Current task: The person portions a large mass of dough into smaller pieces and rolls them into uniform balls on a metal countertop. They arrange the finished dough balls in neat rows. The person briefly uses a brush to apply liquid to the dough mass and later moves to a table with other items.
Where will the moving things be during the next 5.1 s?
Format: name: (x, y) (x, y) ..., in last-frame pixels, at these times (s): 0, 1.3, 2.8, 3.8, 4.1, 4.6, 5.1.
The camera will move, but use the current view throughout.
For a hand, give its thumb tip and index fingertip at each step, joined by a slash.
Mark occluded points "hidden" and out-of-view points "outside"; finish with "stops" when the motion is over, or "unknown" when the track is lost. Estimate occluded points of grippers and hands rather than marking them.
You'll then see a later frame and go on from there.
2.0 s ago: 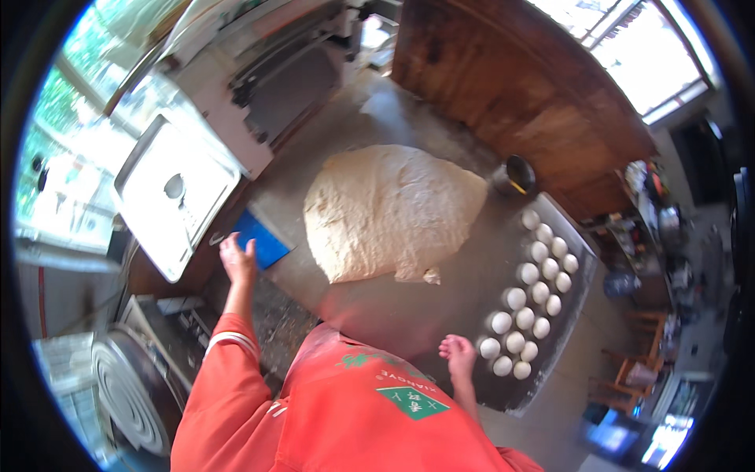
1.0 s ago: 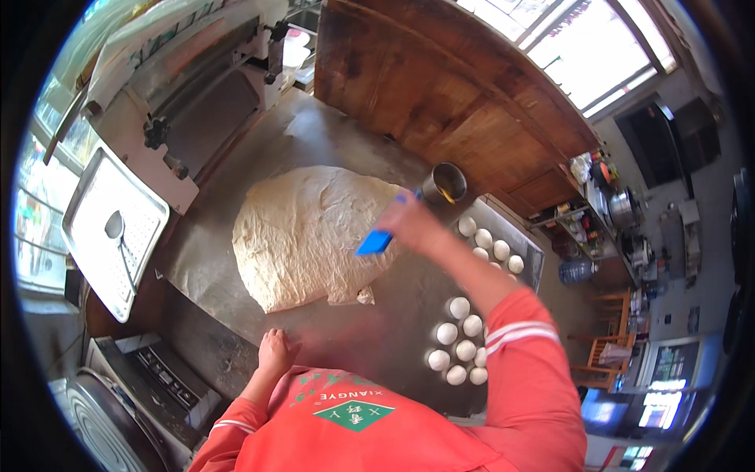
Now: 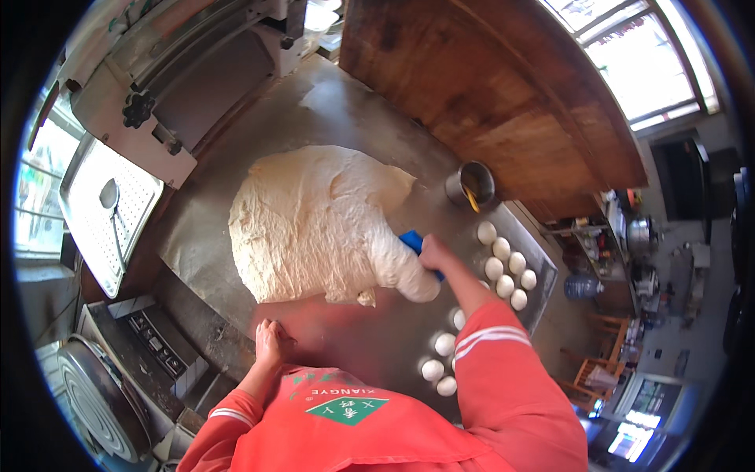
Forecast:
blue dough scraper: (414, 244) (200, 247) stops
white dough ball: hidden (365, 327) (443, 296) stops
white dough ball: hidden hidden (409, 381) (381, 364) (365, 364) (435, 409) (466, 443)
left hand: (290, 341)/(281, 337) (243, 290)/(245, 270) (346, 329)/(342, 292) (352, 344)/(350, 348) (369, 345)/(371, 346) (405, 391)/(420, 375) (456, 435)/(478, 411)
right hand: (423, 256)/(423, 253) (372, 324)/(380, 323) (396, 365)/(390, 345) (355, 383)/(370, 363) (368, 372)/(374, 363) (420, 408)/(437, 398) (466, 411)/(456, 393)

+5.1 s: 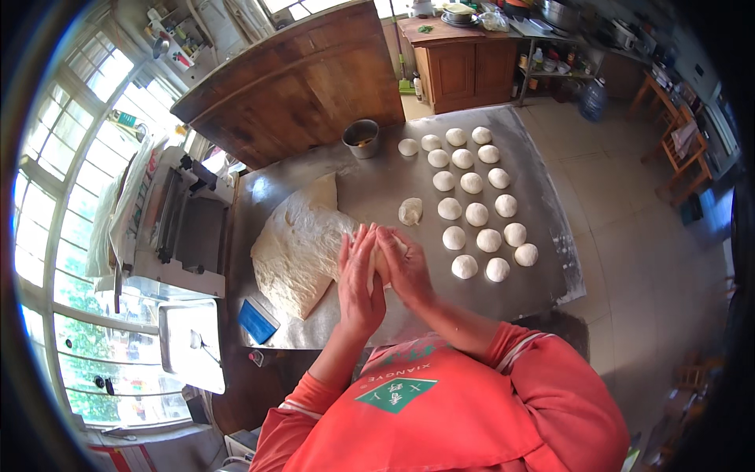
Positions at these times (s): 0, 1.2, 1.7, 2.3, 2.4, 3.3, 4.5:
white dough ball: (410, 211) (410, 211) (410, 211) (415, 214) (420, 221) (395, 297) (345, 306)
white dough ball: (377, 260) (357, 271) (409, 217) (427, 186) (414, 165) stops
left hand: (371, 261)/(359, 226) (379, 269)/(362, 241) (398, 272)/(392, 274) (417, 226)/(404, 204) (420, 235)/(413, 218) (381, 299)/(383, 303) (346, 302)/(353, 289)
right hand: (383, 242)/(366, 237) (370, 252)/(368, 248) (402, 220)/(409, 211) (421, 189)/(427, 180) (409, 179)/(412, 160) (396, 299)/(410, 281) (367, 274)/(356, 256)

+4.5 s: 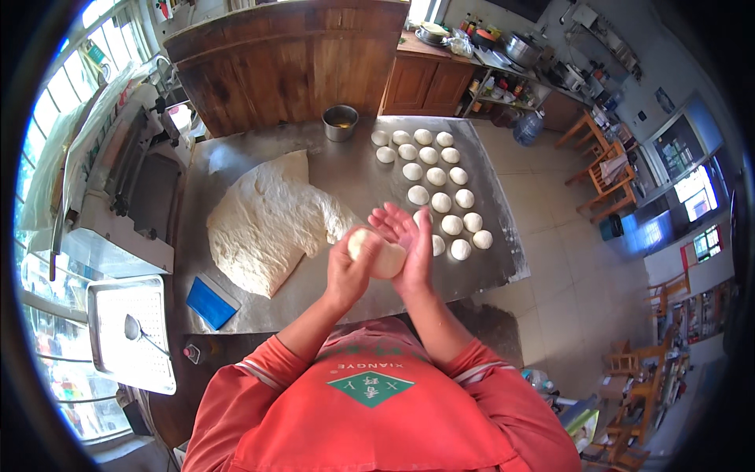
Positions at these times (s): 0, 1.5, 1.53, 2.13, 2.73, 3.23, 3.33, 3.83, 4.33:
white dough ball: (376, 254) (364, 230) (361, 235) (364, 241) (388, 171) stops
left hand: (383, 247)/(385, 237) (368, 232)/(362, 217) (367, 240)/(363, 228) (343, 244)/(346, 247) (355, 255)/(337, 257) (377, 269)/(364, 268) (363, 260)/(354, 266) (354, 254)/(340, 247) (384, 277)/(367, 273)
right hand: (409, 218)/(380, 209) (369, 221)/(367, 214) (361, 232)/(362, 225) (356, 253)/(357, 250) (376, 189)/(379, 173) (359, 263)/(363, 269) (359, 266)/(360, 271) (381, 242)/(373, 245) (387, 237)/(394, 251)

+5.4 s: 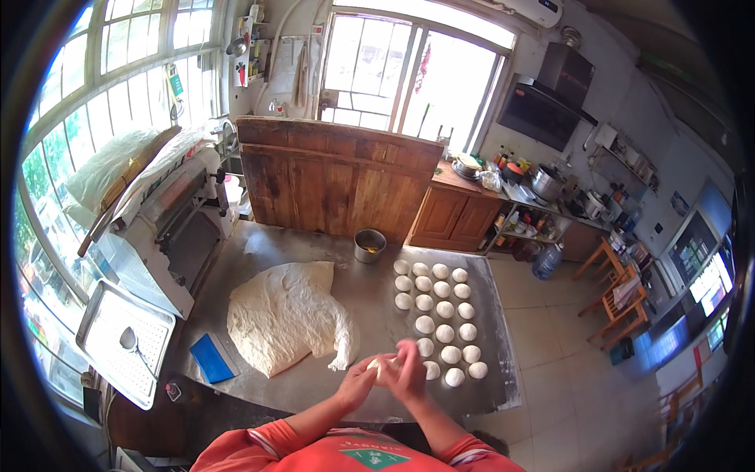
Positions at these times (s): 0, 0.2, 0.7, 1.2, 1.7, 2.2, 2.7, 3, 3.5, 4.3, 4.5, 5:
white dough ball: (380, 367) (379, 362) (361, 351) (385, 366) (352, 364) (365, 369) (402, 337) (401, 320) stops
white dough ball: hidden hidden hidden hidden hidden hidden hidden hidden (358, 382) (378, 378) (381, 382) (369, 397)
small dough scrap: hidden hidden hidden hidden hidden (337, 383) (366, 366) hidden hidden hidden hidden hidden
left hand: (375, 365)/(386, 358) (387, 358)/(392, 349) (373, 350)/(368, 309) (390, 373)/(393, 344) (364, 365)/(366, 351) (351, 382)/(346, 385) (369, 369)/(339, 345) (346, 354)/(338, 348) (343, 359)/(341, 368) (392, 389)/(381, 382) (385, 393)/(371, 384) (359, 391)/(356, 402)
right hand: (377, 359)/(392, 350) (398, 336)/(391, 319) (380, 364)/(378, 337) (419, 327)/(388, 323) (365, 357)/(364, 350) (357, 372)/(366, 374) (393, 335)/(399, 333) (375, 330)/(383, 329) (342, 369)/(340, 373) (379, 361)/(383, 371) (387, 360)/(390, 374) (359, 401)/(369, 389)

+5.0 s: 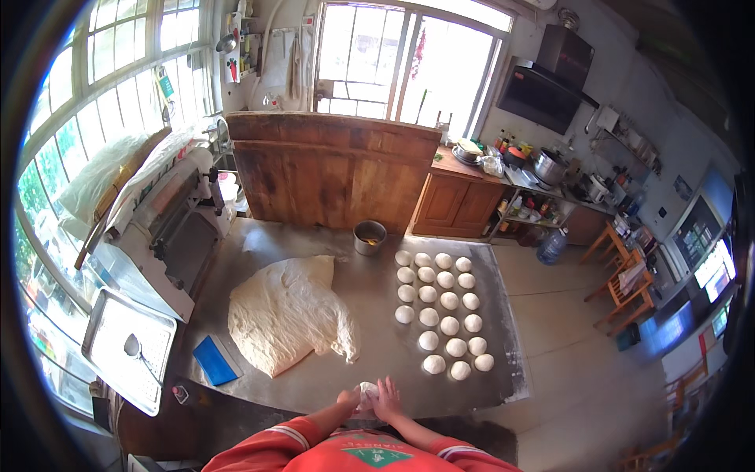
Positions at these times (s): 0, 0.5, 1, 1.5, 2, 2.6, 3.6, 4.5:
white dough ball: (368, 392) (375, 370) (376, 359) (397, 379) (360, 353) (360, 390) (397, 332) (397, 332)
left hand: (358, 386)/(355, 397) (370, 365)/(380, 365) (378, 361)/(377, 345) (400, 404)/(389, 346) (367, 362)/(359, 337) (365, 397)/(359, 394) (344, 343)/(323, 339) (333, 356)/(313, 348)
right hand: (358, 397)/(367, 383) (381, 369)/(388, 369) (408, 345)/(376, 337) (405, 360)/(386, 330) (388, 349)/(363, 346) (351, 365)/(361, 371) (375, 338)/(380, 329) (344, 375)/(344, 377)

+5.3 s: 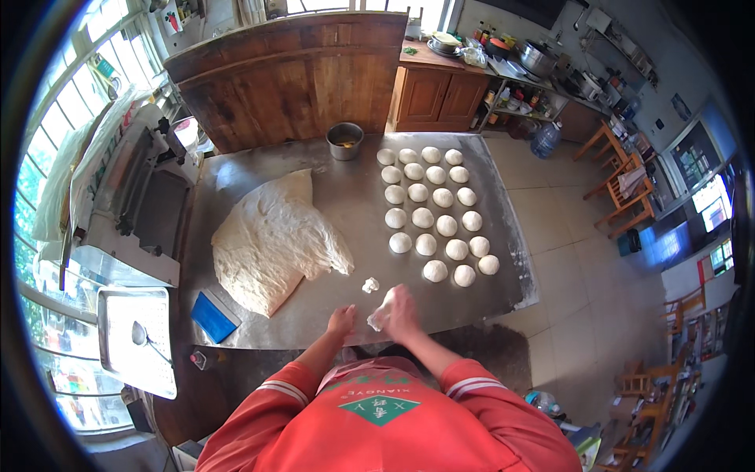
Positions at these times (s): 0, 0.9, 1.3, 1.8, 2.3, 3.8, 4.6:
white dough ball: (381, 315) (381, 298) (373, 285) (391, 300) (355, 293) (401, 279) (408, 269)
left hand: (358, 306)/(361, 314) (379, 298)/(390, 292) (374, 280)/(377, 267) (397, 338)/(386, 265) (363, 301)/(358, 276) (356, 278)/(330, 277) (329, 285)/(322, 286)
right hand: (379, 314)/(396, 293) (381, 304)/(392, 299) (400, 279)/(377, 269) (408, 266)/(396, 240) (390, 271)/(366, 270) (391, 282)/(396, 266) (334, 285)/(336, 289)

